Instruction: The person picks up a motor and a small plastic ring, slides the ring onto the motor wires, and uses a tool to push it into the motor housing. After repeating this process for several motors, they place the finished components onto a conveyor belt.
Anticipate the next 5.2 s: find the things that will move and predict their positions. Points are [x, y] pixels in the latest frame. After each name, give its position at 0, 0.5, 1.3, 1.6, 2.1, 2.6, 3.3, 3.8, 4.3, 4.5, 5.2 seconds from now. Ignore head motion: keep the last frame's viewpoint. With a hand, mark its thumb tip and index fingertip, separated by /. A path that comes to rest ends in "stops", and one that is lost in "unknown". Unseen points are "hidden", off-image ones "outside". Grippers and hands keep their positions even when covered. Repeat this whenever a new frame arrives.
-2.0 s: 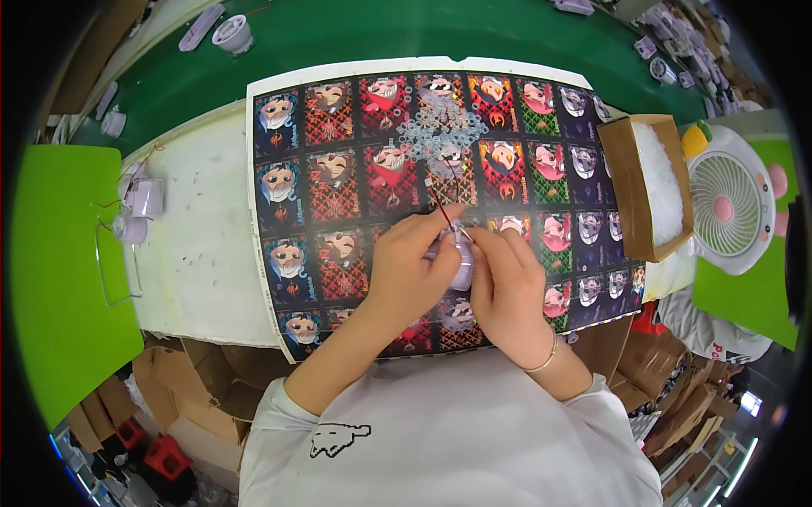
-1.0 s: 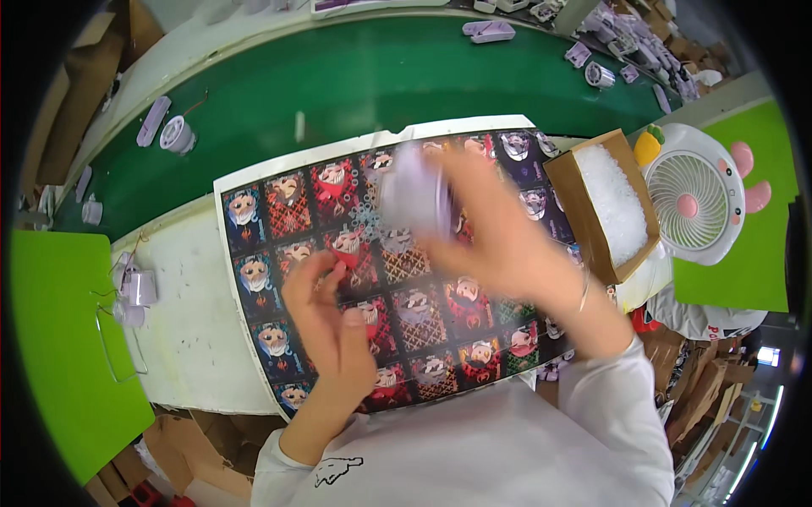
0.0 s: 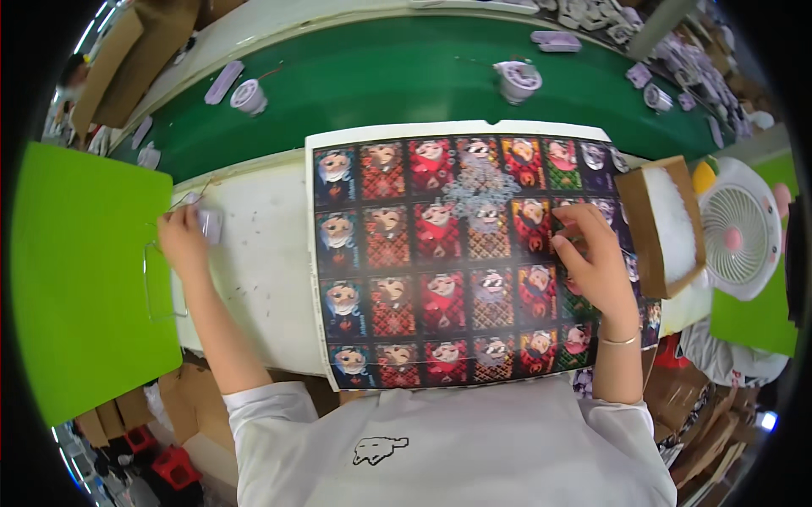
lilac motor housing with wires: [206, 226] [396, 306] [457, 297] [481, 292] [478, 293] [487, 268] [504, 294] [506, 293] [506, 295] [506, 294] [494, 300]
thin metal pushing tool: hidden [618, 247] [618, 247] [618, 247] [618, 247] [618, 247] [618, 247] hidden hidden hidden [569, 256]
left hand: [189, 210]/[185, 208] [363, 288]/[375, 286] [519, 328]/[531, 309] [520, 335]/[534, 312] [514, 330]/[522, 313] [491, 291]/[499, 265] [499, 285]/[514, 253] [498, 291]/[512, 256] [494, 284]/[512, 251] [499, 285]/[508, 252] [481, 294]/[493, 269]
right hand: [558, 243]/[556, 217] [478, 230]/[486, 226] [537, 328]/[547, 317] [537, 333]/[543, 318] [531, 331]/[534, 313] [550, 294]/[560, 289] [521, 294]/[511, 276] [546, 298]/[546, 290] [526, 303]/[516, 282] [526, 299]/[522, 270] [571, 265]/[569, 250]

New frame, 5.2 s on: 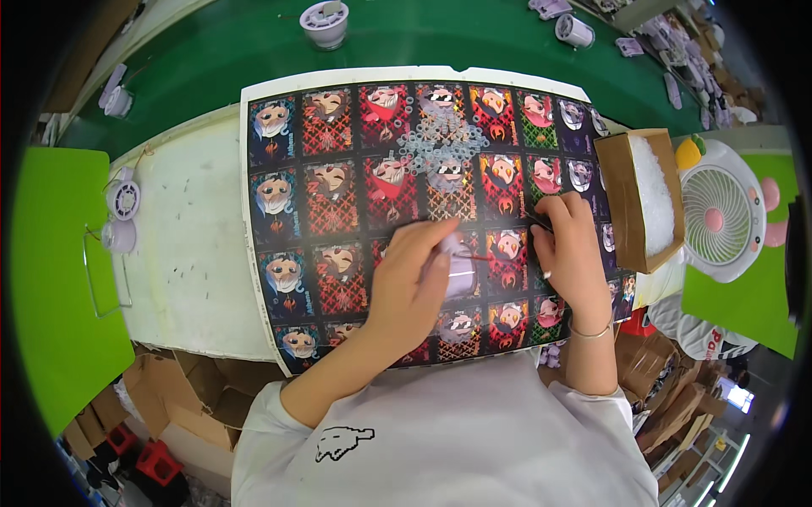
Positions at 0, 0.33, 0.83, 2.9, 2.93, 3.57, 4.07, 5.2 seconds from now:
lilac motor housing with wires: [455, 270] [433, 281] [439, 304] [468, 272] [467, 272] [463, 270] [464, 271] [297, 41]
lilac motor housing with wires: [574, 30] [574, 30] [574, 30] [574, 30] [574, 30] [574, 30] [574, 30] [500, 10]
thin metal pushing tool: [540, 219] [492, 192] [539, 168] hidden hidden [479, 260] [478, 235] hidden
left hand: [440, 262]/[454, 233] [429, 323]/[446, 310] [458, 303]/[475, 273] [460, 263]/[476, 229] [461, 264]/[477, 230] [454, 260]/[468, 225] [451, 250]/[464, 220] [310, 87]/[310, 65]
right hand: [541, 229]/[539, 213] [479, 181]/[478, 173] [461, 206]/[463, 200] [524, 174]/[514, 164] [527, 174]/[521, 166] [480, 272]/[480, 260] [490, 254]/[486, 238] [474, 54]/[487, 10]

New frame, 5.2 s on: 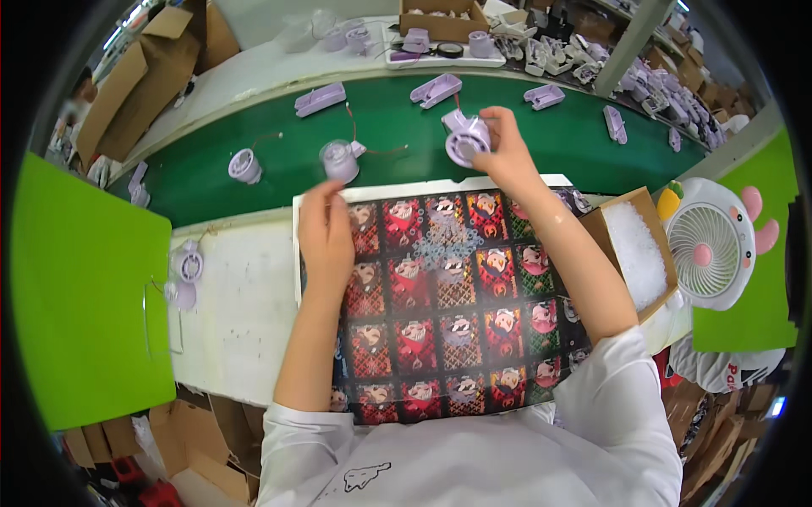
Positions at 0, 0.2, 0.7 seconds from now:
lilac motor housing with wires: [467, 141] [389, 282] [328, 383]
left hand: [345, 198]/[345, 180] [380, 270]/[371, 217] [309, 374]/[304, 375]
right hand: [469, 161]/[476, 119] [415, 312]/[397, 234] [376, 368]/[365, 355]

